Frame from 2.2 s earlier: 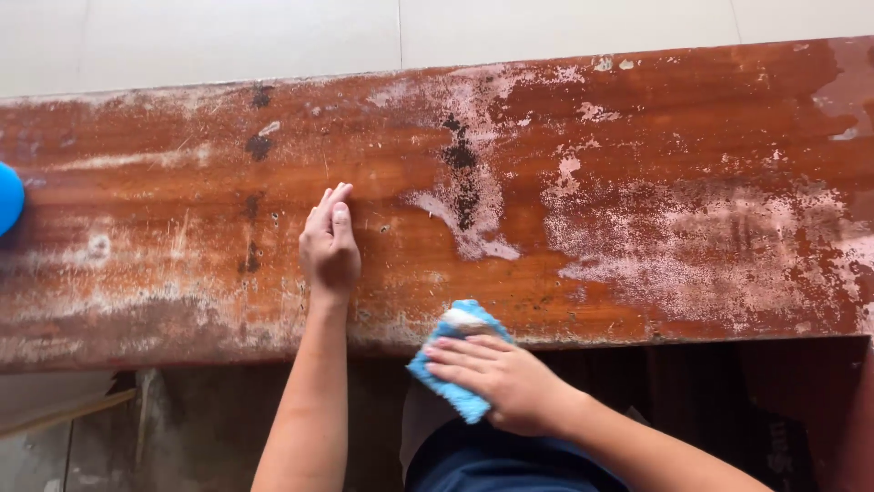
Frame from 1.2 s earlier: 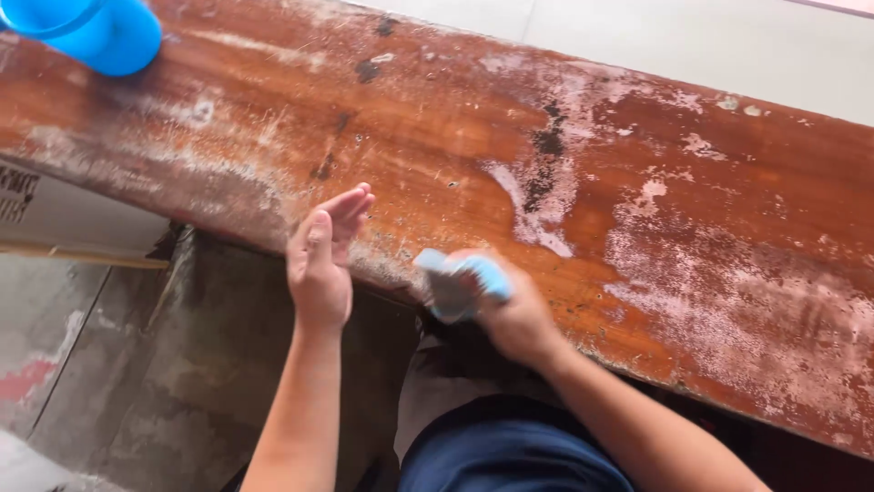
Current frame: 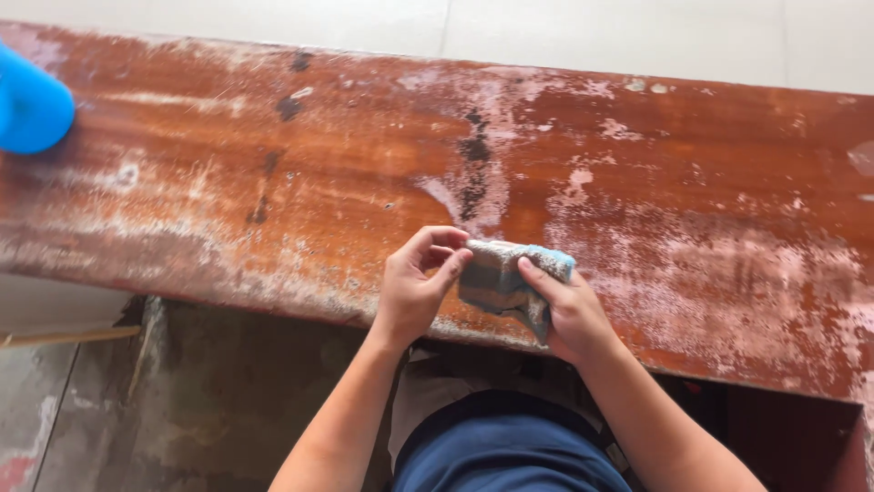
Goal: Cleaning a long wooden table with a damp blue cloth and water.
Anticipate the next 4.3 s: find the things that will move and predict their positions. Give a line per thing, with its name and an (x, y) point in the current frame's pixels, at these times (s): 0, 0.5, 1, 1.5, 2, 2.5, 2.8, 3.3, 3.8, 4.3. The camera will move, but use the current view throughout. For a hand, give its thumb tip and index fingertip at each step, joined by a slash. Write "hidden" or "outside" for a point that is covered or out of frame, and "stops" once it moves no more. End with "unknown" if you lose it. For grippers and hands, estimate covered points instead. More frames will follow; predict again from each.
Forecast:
blue cleaning cloth: (513, 284) (517, 312) (548, 304) (584, 298) (588, 290) (586, 250) (559, 211) (561, 213) (586, 191) (597, 153)
left hand: (464, 252)/(466, 238) (466, 231)/(471, 222) (516, 254)/(505, 231) (529, 259)/(517, 233) (527, 257)/(513, 228) (530, 221)/(509, 190) (535, 206)/(511, 168) (546, 158)/(523, 132) (551, 151)/(526, 113) (552, 122)/(524, 83)
right hand: (534, 262)/(510, 256) (518, 352)/(491, 303) (566, 347)/(519, 306) (606, 340)/(554, 299) (607, 323)/(554, 287) (588, 274)/(557, 226) (565, 253)/(533, 199) (574, 242)/(536, 196) (606, 214)/(558, 173) (596, 176)/(571, 131)

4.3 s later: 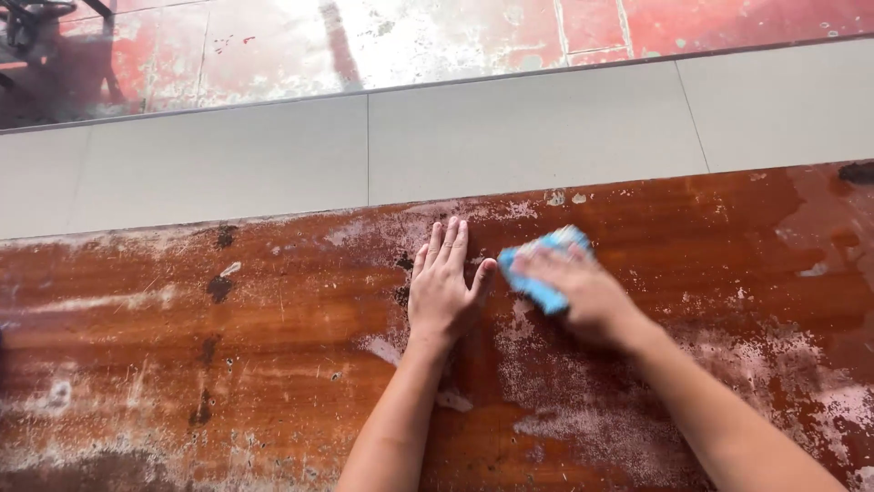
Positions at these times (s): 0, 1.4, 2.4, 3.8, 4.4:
blue cleaning cloth: (545, 268) (525, 301) (679, 342) (772, 302) (683, 229)
left hand: (492, 259)/(457, 218) (483, 239)/(459, 206) (591, 294)/(525, 252) (628, 292)/(592, 244) (610, 250)/(579, 206)
right hand: (550, 288)/(514, 252) (534, 355)/(491, 298) (685, 386)/(643, 342) (769, 333)/(721, 297) (700, 255)/(653, 224)

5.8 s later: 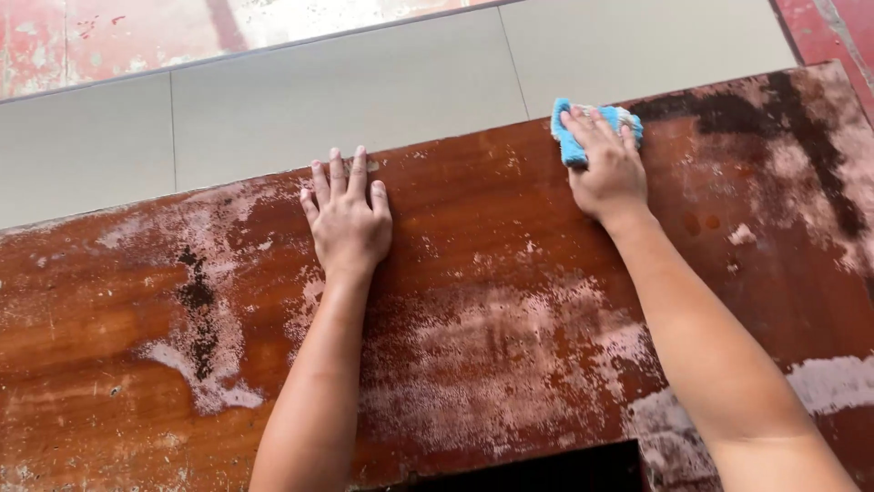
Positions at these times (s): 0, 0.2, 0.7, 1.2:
blue cleaning cloth: (595, 133) (590, 177) (591, 237) (594, 272)
left hand: (376, 183)/(355, 147) (376, 183)/(352, 147) (495, 282)/(475, 233) (495, 280)/(482, 233)
right hand: (567, 168)/(560, 116) (565, 210)/(554, 159) (560, 275)/(550, 229) (591, 303)/(561, 269)

